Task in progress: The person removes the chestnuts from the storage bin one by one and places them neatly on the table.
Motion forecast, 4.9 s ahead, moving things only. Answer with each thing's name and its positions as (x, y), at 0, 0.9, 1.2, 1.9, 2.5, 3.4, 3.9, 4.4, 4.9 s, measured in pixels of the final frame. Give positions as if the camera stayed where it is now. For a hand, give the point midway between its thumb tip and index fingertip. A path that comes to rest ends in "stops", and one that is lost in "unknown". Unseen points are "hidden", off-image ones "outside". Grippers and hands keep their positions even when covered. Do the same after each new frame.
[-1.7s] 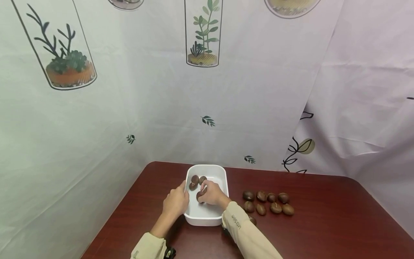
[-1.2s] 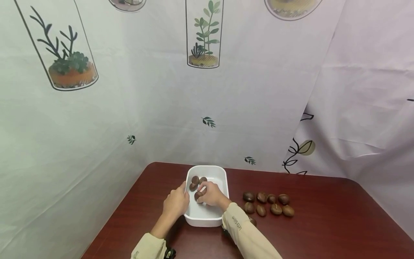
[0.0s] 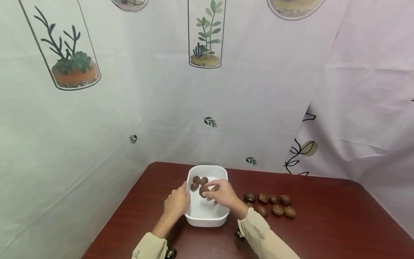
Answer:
brown chestnut: (204, 191) (241, 207) (257, 212) (265, 225) stops
brown chestnut: (195, 186) (195, 186) (195, 186) (195, 186) (195, 186) (195, 186) (195, 186) (195, 186) (193, 196)
right hand: (200, 193) (238, 209) (255, 214) (265, 226) (271, 230) (206, 191) (195, 187) (194, 188) (186, 196)

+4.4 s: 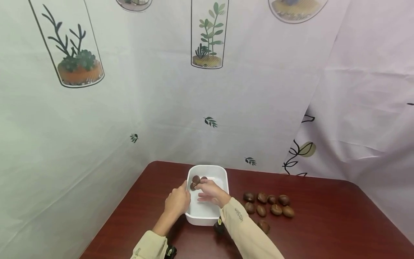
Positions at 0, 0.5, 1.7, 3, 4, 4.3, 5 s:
brown chestnut: (194, 186) (193, 195) (218, 199) (277, 224) stops
right hand: (194, 187) (187, 195) (212, 201) (275, 228) (273, 229) (261, 210) (203, 180)

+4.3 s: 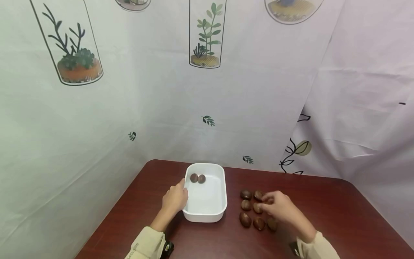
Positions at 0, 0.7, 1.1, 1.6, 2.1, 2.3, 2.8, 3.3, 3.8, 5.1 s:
brown chestnut: (202, 178) (202, 178) (202, 179) (201, 183) (192, 188) (192, 191) (191, 204) (201, 204) (253, 207) (286, 225)
right hand: (257, 207) (201, 178) (201, 179) (199, 181) (192, 187) (190, 190) (184, 203) (195, 208) (249, 210) (278, 211)

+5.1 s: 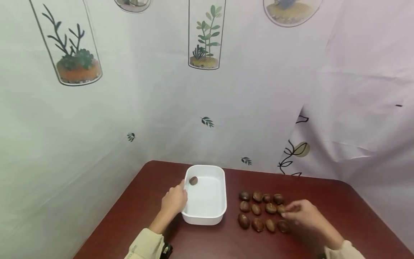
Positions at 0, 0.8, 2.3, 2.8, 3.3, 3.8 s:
brown chestnut: (193, 181) (193, 181) (198, 180) (246, 187) (290, 210) hidden
right hand: (277, 212) (195, 172) (191, 183) (239, 189) (285, 211) unknown

